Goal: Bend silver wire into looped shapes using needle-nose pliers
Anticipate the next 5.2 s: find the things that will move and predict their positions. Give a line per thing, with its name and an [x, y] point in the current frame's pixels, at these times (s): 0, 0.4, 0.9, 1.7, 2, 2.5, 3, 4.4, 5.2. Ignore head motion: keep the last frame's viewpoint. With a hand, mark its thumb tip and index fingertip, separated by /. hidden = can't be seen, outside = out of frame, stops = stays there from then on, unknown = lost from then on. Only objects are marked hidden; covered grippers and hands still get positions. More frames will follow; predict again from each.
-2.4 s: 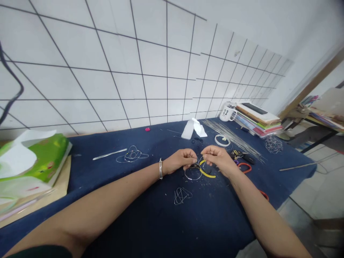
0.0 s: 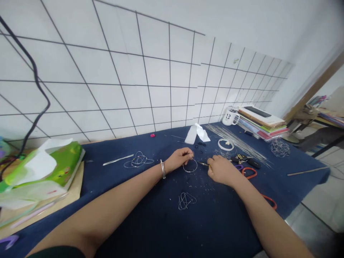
yellow-handled needle-nose pliers: [209, 166] [208, 165] [206, 162] [206, 165] [206, 165] [206, 165] [207, 163] [205, 160] [206, 160]
right hand: [211, 168]/[211, 166] [207, 168]/[209, 164] [206, 165]/[207, 162] [203, 167]/[207, 165] [203, 167]/[207, 164] [203, 167]/[206, 164] [203, 165]/[206, 162] [204, 163]/[205, 160] [205, 162]/[206, 160]

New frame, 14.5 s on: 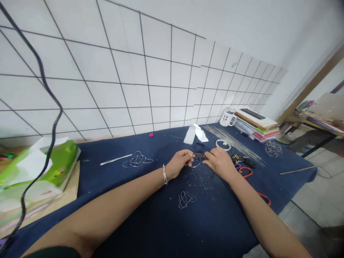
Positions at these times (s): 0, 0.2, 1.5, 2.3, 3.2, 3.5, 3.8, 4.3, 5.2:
silver wire loop: [194, 161] [194, 161] [195, 163] [187, 162] [194, 165] [194, 167] [198, 174] stops
yellow-handled needle-nose pliers: [206, 157] [206, 157] [209, 159] [207, 164] [206, 164] [207, 164] [212, 168] stops
left hand: [193, 154]/[195, 157] [193, 154]/[195, 157] [196, 160]/[199, 159] [192, 154]/[191, 156] [196, 156]/[196, 158] [198, 159]/[197, 162] [202, 166]/[201, 166] stops
right hand: [206, 162]/[206, 155] [205, 162]/[206, 156] [205, 163]/[204, 158] [203, 174]/[204, 160] [197, 171]/[200, 159] [201, 169]/[201, 157] [203, 165]/[204, 153] [206, 160]/[205, 159] [203, 162]/[203, 165]

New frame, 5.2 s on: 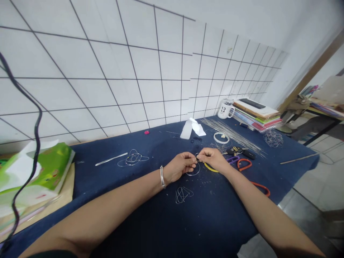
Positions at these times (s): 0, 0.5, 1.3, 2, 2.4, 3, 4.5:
silver wire loop: [193, 167] [192, 165] [193, 165] [192, 168] [192, 169] [192, 169] [184, 156]
yellow-handled needle-nose pliers: [207, 164] [207, 164] [207, 164] [207, 164] [207, 164] [207, 164] [203, 153]
left hand: [197, 160]/[195, 160] [196, 157]/[195, 158] [196, 157]/[194, 159] [196, 163]/[197, 161] [197, 163]/[197, 163] [197, 163]/[198, 165] [187, 149]/[186, 147]
right hand: [199, 156]/[200, 159] [198, 156]/[199, 159] [198, 157]/[201, 162] [198, 157]/[200, 161] [198, 157]/[201, 161] [198, 157]/[200, 161] [202, 154]/[201, 150]

